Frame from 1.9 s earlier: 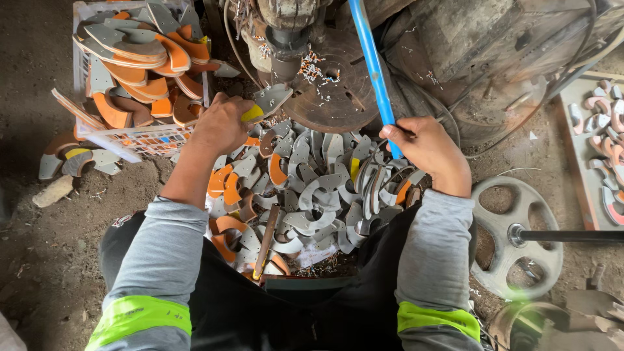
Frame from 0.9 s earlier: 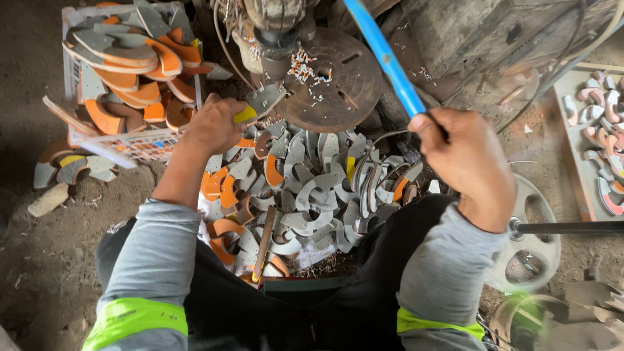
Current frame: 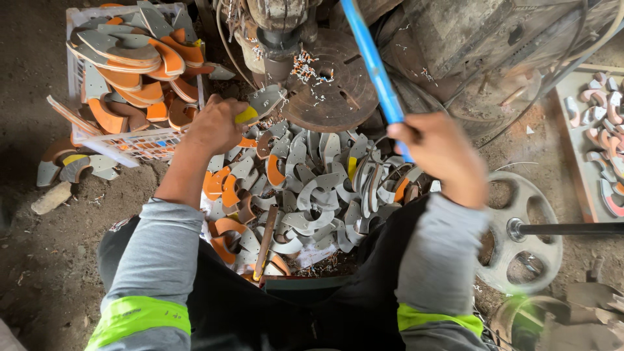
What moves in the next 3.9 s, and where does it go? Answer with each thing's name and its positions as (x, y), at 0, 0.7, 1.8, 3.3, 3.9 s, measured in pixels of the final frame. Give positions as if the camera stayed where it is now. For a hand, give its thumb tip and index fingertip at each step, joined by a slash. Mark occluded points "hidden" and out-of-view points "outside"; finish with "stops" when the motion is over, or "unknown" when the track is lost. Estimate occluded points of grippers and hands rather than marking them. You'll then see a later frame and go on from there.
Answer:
yellow and gray curved piece: (259, 105) (334, 309) (271, 107) (264, 104) (265, 102)
left hand: (244, 129)/(244, 108) (307, 299)/(332, 300) (266, 98)/(269, 105) (256, 93)/(261, 96) (257, 90)/(264, 99)
right hand: (392, 131)/(395, 134) (412, 134)/(411, 140) (391, 135)/(394, 141) (400, 138)/(398, 142) (392, 133)/(396, 141)

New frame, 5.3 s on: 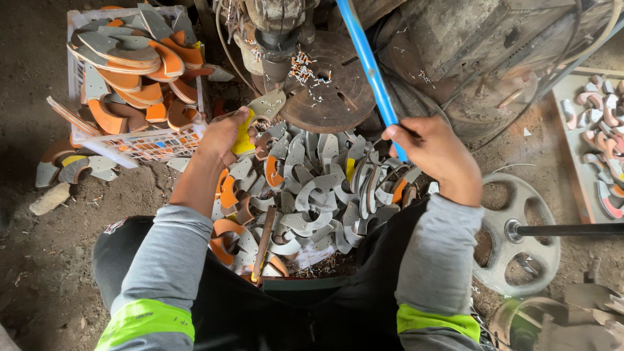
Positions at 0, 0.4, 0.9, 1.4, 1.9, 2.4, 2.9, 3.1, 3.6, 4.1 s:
blue drill press lever: (370, 68) (376, 62) (382, 66) (382, 70) (381, 68) (383, 77) (383, 68) (376, 63) stops
yellow and gray curved piece: (254, 115) (253, 115) (265, 153) (280, 164) (272, 184) (131, 263) hidden hidden hidden hidden
orange and gray curved piece: (233, 228) (233, 228) (233, 228) (233, 228) (233, 228) (233, 228) (234, 227) (238, 233) (259, 199) (274, 105)
left hand: (247, 106)/(253, 116) (244, 107)/(251, 116) (265, 145)/(271, 141) (292, 160)/(269, 143) (284, 186)/(268, 172) (168, 224)/(155, 231) (241, 225)/(248, 219) (241, 233)/(250, 225) (265, 192)/(254, 177) (271, 128)/(264, 109)
right hand: (390, 134)/(388, 137) (395, 130)/(395, 136) (416, 128)/(409, 135) (411, 127)/(403, 132) (409, 122)/(402, 130) (404, 124)/(397, 131) (404, 119)/(397, 125) (401, 125)/(394, 131) stops

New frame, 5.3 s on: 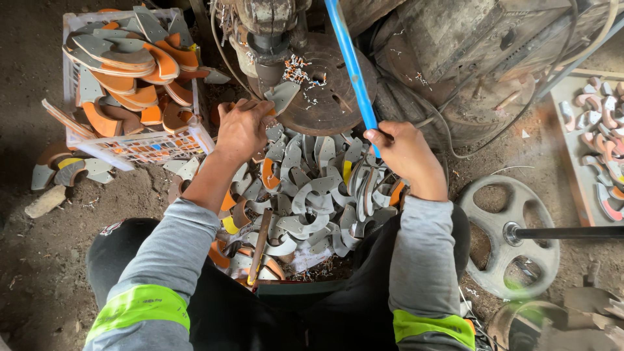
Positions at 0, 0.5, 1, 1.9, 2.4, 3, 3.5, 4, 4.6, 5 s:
blue drill press lever: (352, 66) (365, 71) (380, 61) (348, 67) (363, 70) (380, 63) (370, 72) (354, 71) (353, 70) (392, 67)
right hand: (369, 133)/(373, 136) (382, 138)/(383, 143) (413, 124)/(410, 137) (353, 123)/(359, 130) (381, 137)/(386, 143) (419, 121)/(408, 132) (394, 136)/(390, 139) (361, 131)/(370, 137) (366, 130)/(371, 137) (418, 129)/(413, 144)

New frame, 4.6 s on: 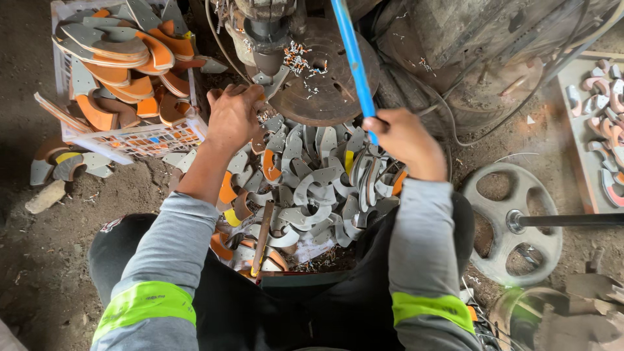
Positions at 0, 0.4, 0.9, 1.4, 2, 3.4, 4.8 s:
blue drill press lever: (354, 59) (395, 55) (351, 57) (384, 64) (361, 63) (373, 60) (370, 62)
orange and gray curved piece: (268, 86) (268, 84) (267, 86) (258, 99) (256, 100) (258, 100) (266, 102)
left hand: (248, 111)/(260, 92) (248, 111)/(261, 92) (247, 111)/(259, 92) (239, 125)/(251, 108) (234, 125)/(248, 108) (236, 125)/(249, 107) (263, 99)/(266, 101)
right hand: (367, 122)/(373, 129) (422, 120)/(417, 136) (359, 118)/(367, 123) (410, 128)/(402, 129) (377, 128)/(375, 129) (400, 129)/(403, 133) (388, 132)/(393, 138)

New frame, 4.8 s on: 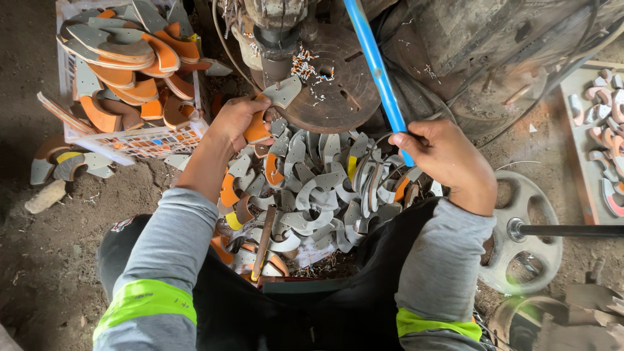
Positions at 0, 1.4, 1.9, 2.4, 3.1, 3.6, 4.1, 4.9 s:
blue drill press lever: (376, 68) (377, 74) (385, 66) (386, 55) (365, 63) (357, 61) (385, 76) (388, 78)
orange and gray curved piece: (270, 104) (262, 101) (261, 99) (255, 103) (251, 113) (250, 114) (187, 192) (166, 251)
left hand: (267, 102)/(270, 104) (260, 96)/(263, 96) (258, 95)/(262, 96) (253, 101)/(256, 102) (249, 108)/(250, 110) (249, 112)/(251, 115) (193, 186)/(188, 187) (256, 198)/(246, 192)
right hand: (392, 138)/(397, 144) (398, 142)/(398, 144) (415, 140)/(415, 142) (431, 129)/(423, 136) (375, 132)/(380, 137) (368, 130)/(372, 134) (406, 133)/(398, 138) (405, 135)/(400, 139)

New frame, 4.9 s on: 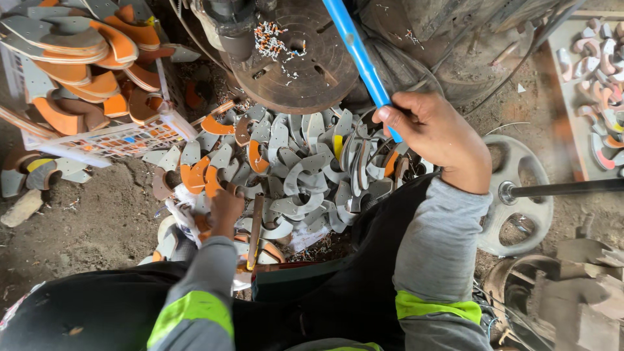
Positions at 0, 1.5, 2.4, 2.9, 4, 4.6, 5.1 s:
blue drill press lever: (358, 55) (352, 46) (330, 46) (337, 49) (355, 40) (346, 44) (355, 46)
brown and gray curved piece: (237, 193) (243, 85) (242, 86) (242, 82) (240, 84) (237, 89) (234, 111)
left hand: (242, 193)/(230, 188) (241, 106)/(234, 91) (238, 104)/(234, 89) (232, 105)/(231, 86) (234, 106)/(230, 86) (235, 111)/(232, 95) (231, 129)/(230, 117)
right hand: (381, 116)/(377, 120) (382, 117)/(374, 118) (341, 105)/(350, 110) (345, 116)/(353, 117) (390, 109)/(392, 116) (374, 116)/(375, 125) (386, 112)/(382, 119)

